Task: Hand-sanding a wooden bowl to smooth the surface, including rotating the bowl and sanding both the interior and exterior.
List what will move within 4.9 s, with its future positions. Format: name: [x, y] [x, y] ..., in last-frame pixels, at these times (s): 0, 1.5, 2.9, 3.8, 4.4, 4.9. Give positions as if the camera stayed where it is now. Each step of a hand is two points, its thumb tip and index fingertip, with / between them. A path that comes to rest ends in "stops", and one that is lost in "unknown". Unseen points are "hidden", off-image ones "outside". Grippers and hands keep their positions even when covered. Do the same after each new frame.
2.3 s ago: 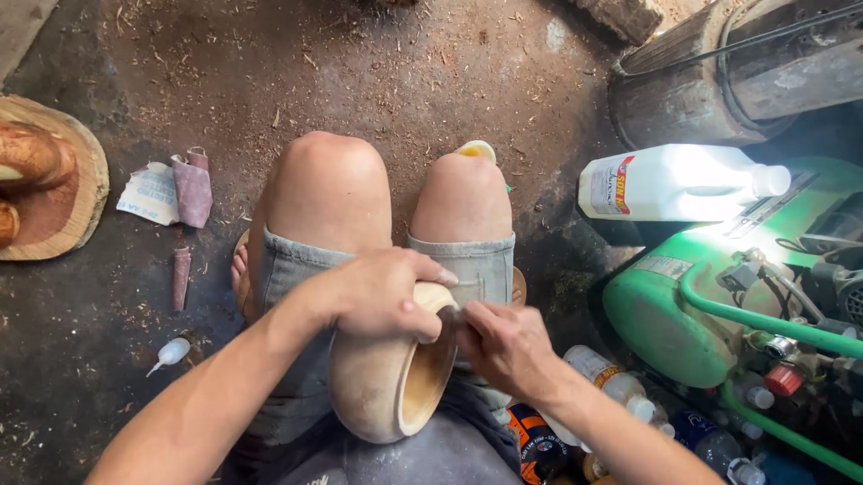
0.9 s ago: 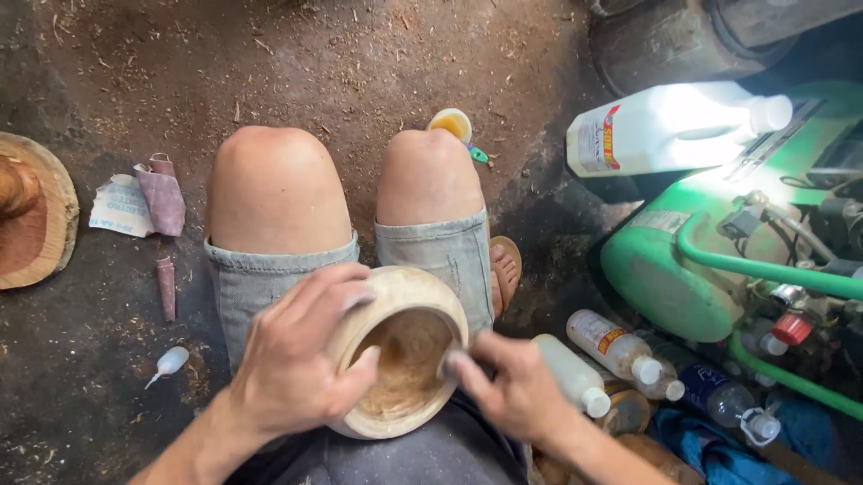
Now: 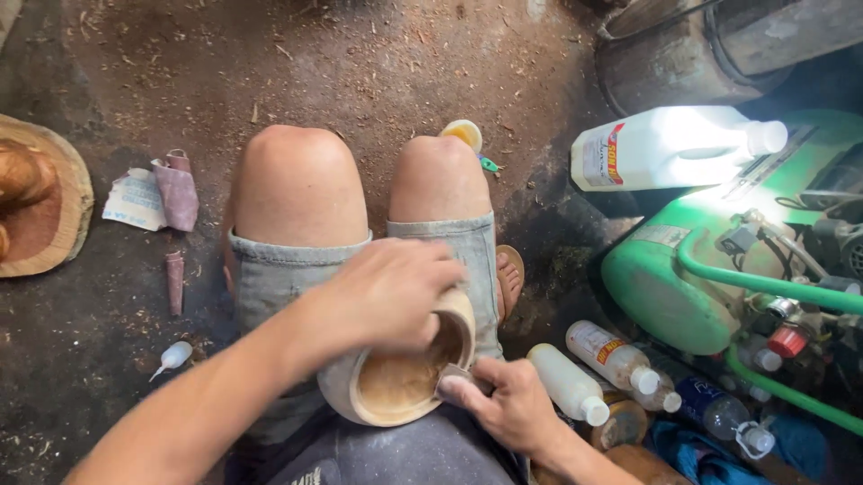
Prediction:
pale unfinished wooden bowl: [398, 357] [441, 259] [472, 240] [428, 301] [413, 278] [415, 288]
folded piece of sandpaper: [454, 379] [489, 259] [496, 243] [526, 268] [438, 309] [435, 330]
left hand: [428, 313]/[453, 291] [453, 316]/[469, 267] [480, 298]/[506, 249] [575, 371]/[517, 245] [448, 310]/[427, 333] [456, 322]/[418, 344]
right hand: [446, 385]/[490, 401] [463, 265]/[459, 253] [487, 244]/[506, 238] [533, 313]/[545, 240] [474, 252]/[458, 208] [485, 254]/[461, 224]

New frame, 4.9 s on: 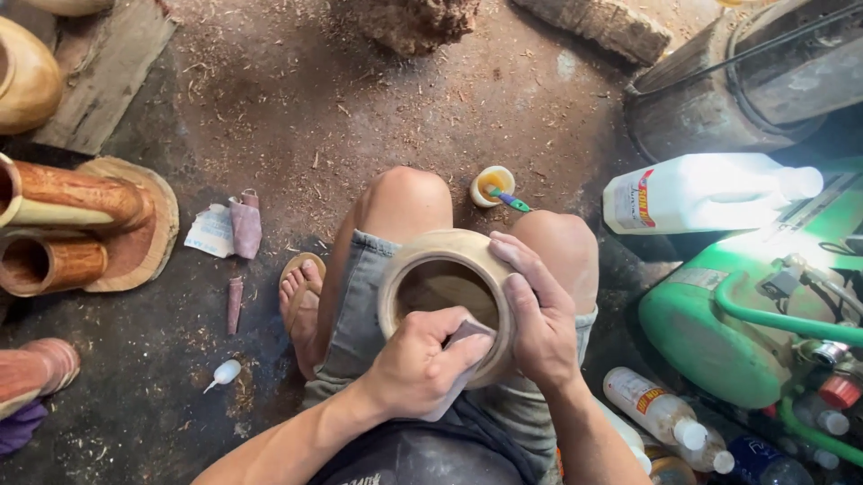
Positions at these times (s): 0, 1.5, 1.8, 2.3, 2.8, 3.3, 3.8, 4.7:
pale unfinished wooden bowl: [449, 304] [451, 301] [450, 302] [450, 306] [457, 313] [450, 310] [425, 310] [459, 314]
folded piece of sandpaper: [465, 345] [478, 341] [475, 335] [478, 344] [446, 300] [321, 358] [357, 325] [396, 306]
left hand: [485, 339]/[449, 356] [488, 347]/[455, 359] [487, 337]/[458, 354] [484, 350]/[455, 364] [455, 266]/[448, 302] [330, 321]/[335, 342] [362, 324]/[344, 340] [410, 306]/[376, 315]
right hand: [514, 276]/[493, 249] [516, 281]/[494, 254] [515, 282]/[491, 256] [516, 287]/[492, 262] [516, 288]/[491, 262] [494, 300]/[493, 253] [429, 313]/[436, 260] [482, 332]/[472, 241]

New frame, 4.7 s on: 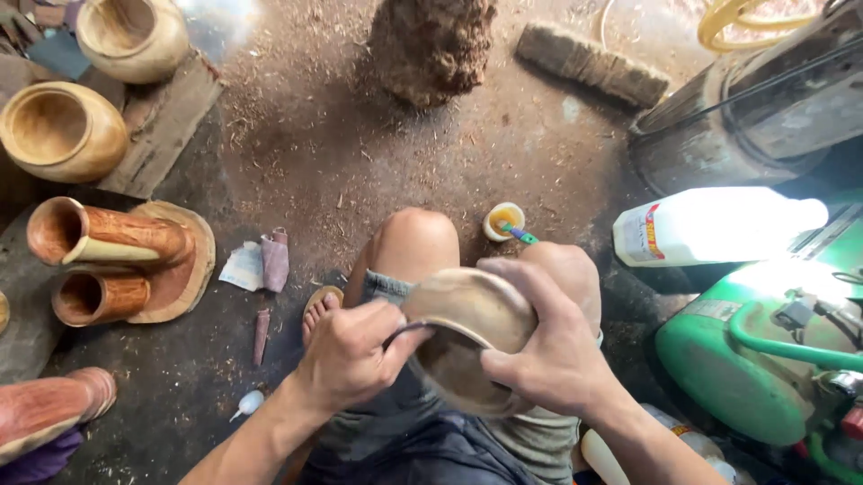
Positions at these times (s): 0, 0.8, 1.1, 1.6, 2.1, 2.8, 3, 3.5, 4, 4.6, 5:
pale unfinished wooden bowl: [469, 338] [463, 229] [460, 226] [475, 257] [494, 296] [529, 321] [517, 304] [472, 245] [465, 225] [467, 225] [448, 227]
folded piece of sandpaper: [411, 331] [428, 227] [424, 219] [499, 170] [551, 168] [674, 307] [537, 309] [457, 301] [451, 285] [490, 241] [549, 245]
left hand: [424, 331]/[394, 339] [433, 205]/[406, 224] [422, 213]/[403, 228] [487, 170]/[500, 180] [531, 209]/[540, 222] [533, 330]/[504, 236] [543, 329]/[507, 237] [485, 254]/[468, 184] [479, 246]/[467, 177] [486, 248]/[469, 181] [450, 233]/[440, 171]
right hand: [490, 354]/[480, 271] [459, 257]/[493, 176] [462, 259]/[502, 181] [513, 276]/[526, 199] [525, 235]/[546, 195] [678, 332]/[699, 285] [544, 336]/[539, 318] [471, 328]/[453, 316] [488, 305]/[457, 291] [491, 271]/[478, 260] [562, 264]/[550, 240]

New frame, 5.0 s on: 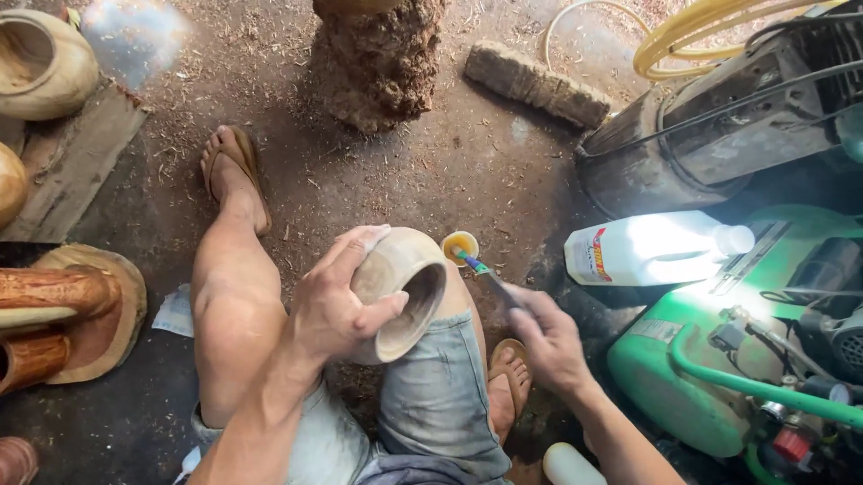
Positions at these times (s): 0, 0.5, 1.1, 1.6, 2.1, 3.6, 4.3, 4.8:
pale unfinished wooden bowl: [395, 292] [396, 299] [415, 304] [412, 319] [405, 289] [406, 292] [399, 296] [398, 319]
folded piece of sandpaper: [502, 294] [480, 341] [434, 243] [459, 232] [429, 274] hidden hidden [486, 328]
left hand: [396, 301]/[385, 231] [401, 294]/[376, 230] [400, 307]/[421, 202] [415, 286]/[448, 231] [401, 236]/[406, 213] [416, 275]/[421, 227] [410, 278]/[427, 232] [414, 287]/[438, 252]
right hand: [515, 314]/[503, 287] [481, 348]/[485, 314] [433, 250]/[434, 253] [455, 244]/[491, 241] [412, 306]/[426, 289] [418, 288]/[419, 270] [438, 292]/[436, 278] [472, 294]/[471, 290]

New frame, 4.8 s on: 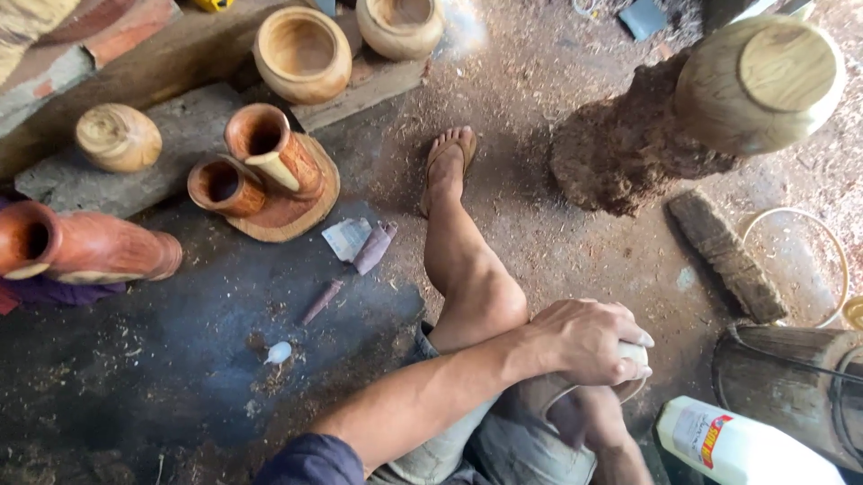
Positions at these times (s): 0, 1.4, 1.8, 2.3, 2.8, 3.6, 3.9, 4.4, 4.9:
pale unfinished wooden bowl: [593, 377] [597, 371] [602, 373] [611, 366] [595, 362] [589, 370] [543, 391] [618, 378] [607, 380]
folded piece of sandpaper: [569, 418] [567, 414] [573, 401] [579, 385] [586, 367] [592, 372] [523, 426] [562, 401] [546, 398]
left hand: [648, 368]/[656, 349] [632, 390]/[633, 354] [634, 391]/[649, 350] [645, 388]/[644, 369] [612, 376]/[622, 322] [609, 386]/[614, 322] [617, 404]/[615, 350] [619, 386]/[663, 362] [609, 379]/[649, 351]
right hand: [576, 381]/[574, 376] [545, 420]/[548, 401] [572, 415]/[568, 396] [561, 413]/[564, 397] [568, 397]/[566, 380] [570, 405]/[570, 382] [537, 427]/[522, 416] [564, 410]/[552, 401] [565, 399]/[546, 394]

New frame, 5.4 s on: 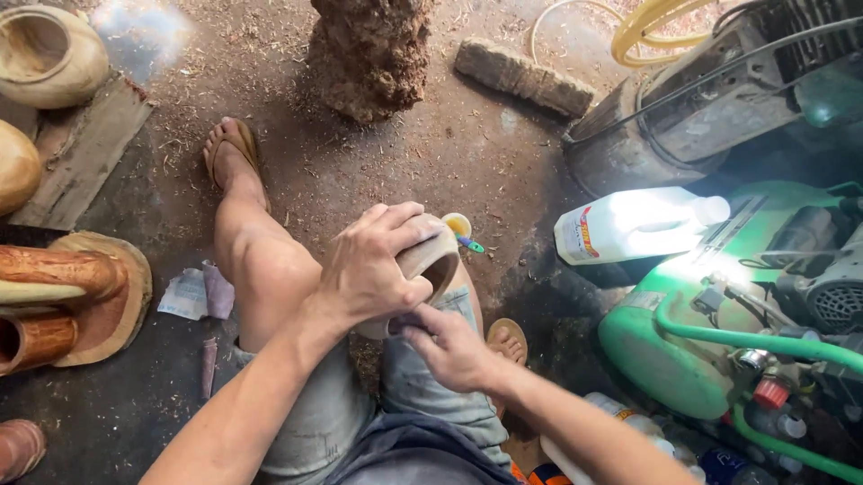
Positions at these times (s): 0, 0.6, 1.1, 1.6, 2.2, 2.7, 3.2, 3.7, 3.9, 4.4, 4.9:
pale unfinished wooden bowl: [411, 272] [425, 249] [433, 242] [421, 246] [386, 270] [397, 260] [386, 280] [407, 237] [409, 238] [410, 240] [418, 240]
folded piece of sandpaper: [403, 323] [450, 259] [452, 257] [444, 258] [429, 258] [421, 276] [424, 279] [428, 247] [416, 273] [400, 305] [442, 242]
left hand: [418, 276]/[439, 225] [422, 268]/[446, 213] [430, 267]/[455, 208] [416, 272]/[437, 210] [417, 261]/[412, 205] [395, 290]/[404, 230] [425, 271]/[419, 213] [396, 268]/[398, 196] [400, 272]/[406, 203] [419, 261]/[401, 203] [425, 255]/[421, 183]
right hand: [413, 318]/[397, 316] [451, 291]/[432, 283] [453, 288]/[424, 267] [432, 295]/[410, 278] [431, 298]/[409, 276] [432, 293]/[409, 284] [430, 303]/[411, 285] [422, 280]/[410, 269] [417, 296]/[401, 279] [411, 312]/[400, 311] [426, 299]/[410, 275]

